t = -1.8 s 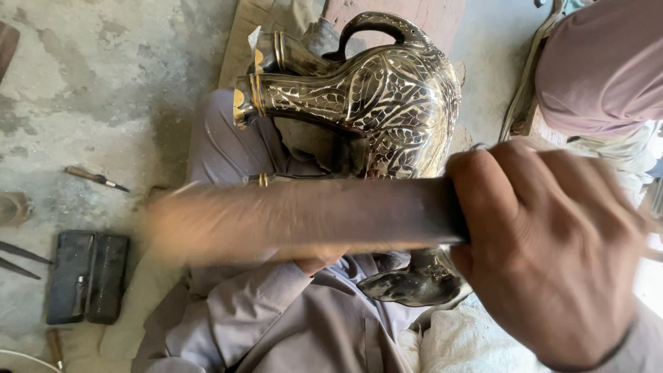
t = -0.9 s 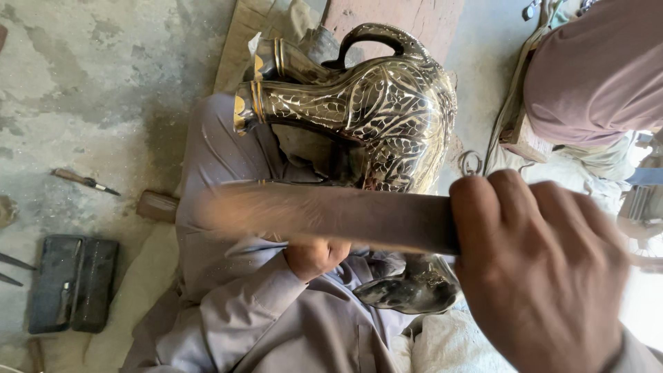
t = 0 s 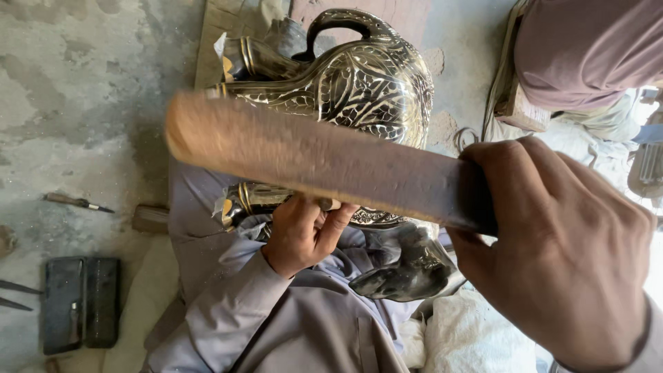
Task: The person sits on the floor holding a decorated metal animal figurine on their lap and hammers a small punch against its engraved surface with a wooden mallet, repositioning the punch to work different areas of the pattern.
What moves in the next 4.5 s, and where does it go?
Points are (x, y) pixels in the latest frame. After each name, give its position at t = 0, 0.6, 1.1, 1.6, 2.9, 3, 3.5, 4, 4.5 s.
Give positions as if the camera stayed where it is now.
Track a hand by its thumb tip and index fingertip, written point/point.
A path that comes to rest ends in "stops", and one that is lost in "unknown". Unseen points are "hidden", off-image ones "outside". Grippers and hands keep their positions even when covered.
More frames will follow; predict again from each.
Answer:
flat wooden mallet: (388, 178) (406, 196) (336, 216) (351, 202) (402, 191) (395, 195) (396, 194) (455, 180) (479, 181)
small metal punch: (326, 205) hidden hidden hidden hidden hidden hidden (267, 175) (347, 200)
left hand: (344, 218)/(343, 196) (343, 221)/(337, 194) (340, 225)/(339, 199) (340, 223)/(337, 199) (324, 212)/(320, 193) (325, 215)/(323, 192) (338, 207)/(334, 188) (294, 182)/(273, 169) (356, 212)/(354, 185)
right hand: (463, 227)/(486, 179) (461, 195)/(457, 162) (455, 194)/(445, 157) (438, 196)/(441, 155) (476, 198)/(468, 158) (487, 204)/(479, 152) (444, 189)/(437, 146) (490, 217)/(511, 177) (526, 206)/(521, 163)

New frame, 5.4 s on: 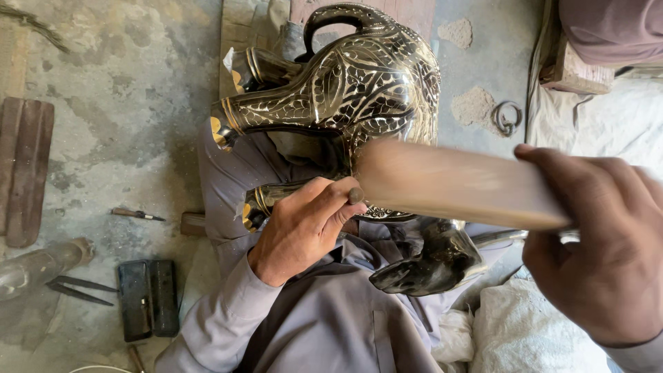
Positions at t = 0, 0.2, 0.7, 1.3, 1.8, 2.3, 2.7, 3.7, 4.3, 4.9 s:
flat wooden mallet: (497, 191) (501, 195) (480, 203) (482, 197) (479, 134) (464, 144) (462, 163) (481, 178) (389, 162) (367, 193)
small metal punch: (355, 197) (356, 197) (355, 201) (353, 205) (329, 187) (329, 183) (331, 185) (334, 190) hidden hidden
left hand: (361, 209)/(359, 187) (358, 208)/(358, 184) (353, 208)/(358, 185) (346, 209)/(351, 194) (345, 195)/(330, 183) (342, 191)/(335, 179) (338, 192)/(332, 173) (345, 195)/(338, 176) (323, 201)/(313, 192) (327, 209)/(319, 193)
right hand: (550, 217)/(527, 157) (552, 215)/(530, 157) (539, 234)/(527, 171) (554, 220)/(531, 163) (549, 164)/(513, 104) (518, 165)/(501, 87) (542, 190)/(515, 106) (527, 198)/(507, 132) (483, 180)/(450, 112) (416, 183)/(391, 129)

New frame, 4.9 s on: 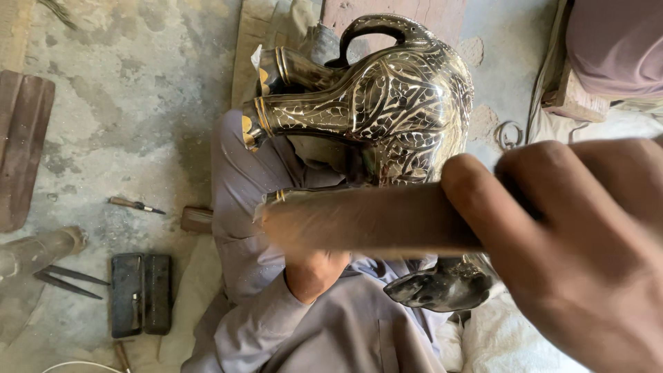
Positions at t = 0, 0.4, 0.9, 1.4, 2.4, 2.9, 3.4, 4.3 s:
flat wooden mallet: (425, 220) (418, 217) (417, 210) (447, 225) (512, 207) (519, 199) (497, 184) (418, 237)
small metal punch: hidden hidden hidden hidden (357, 182) (346, 210) (353, 194) hidden
engraved black and gold elephant figurine: (408, 153) (408, 153) (408, 153) (408, 153) (408, 183) (413, 173) (412, 160) (412, 160)
left hand: (353, 222)/(345, 205) (353, 221)/(345, 204) (349, 223)/(340, 207) (350, 228)/(342, 213) (387, 208)/(344, 196) (367, 219)/(353, 208) (375, 200)/(360, 188) (373, 222)/(368, 210)
right hand: (474, 214)/(460, 161) (472, 220)/(461, 168) (465, 215)/(463, 165) (490, 239)/(487, 182) (484, 258)/(506, 233) (485, 249)/(507, 224) (506, 219)/(526, 191) (489, 250)/(472, 180)

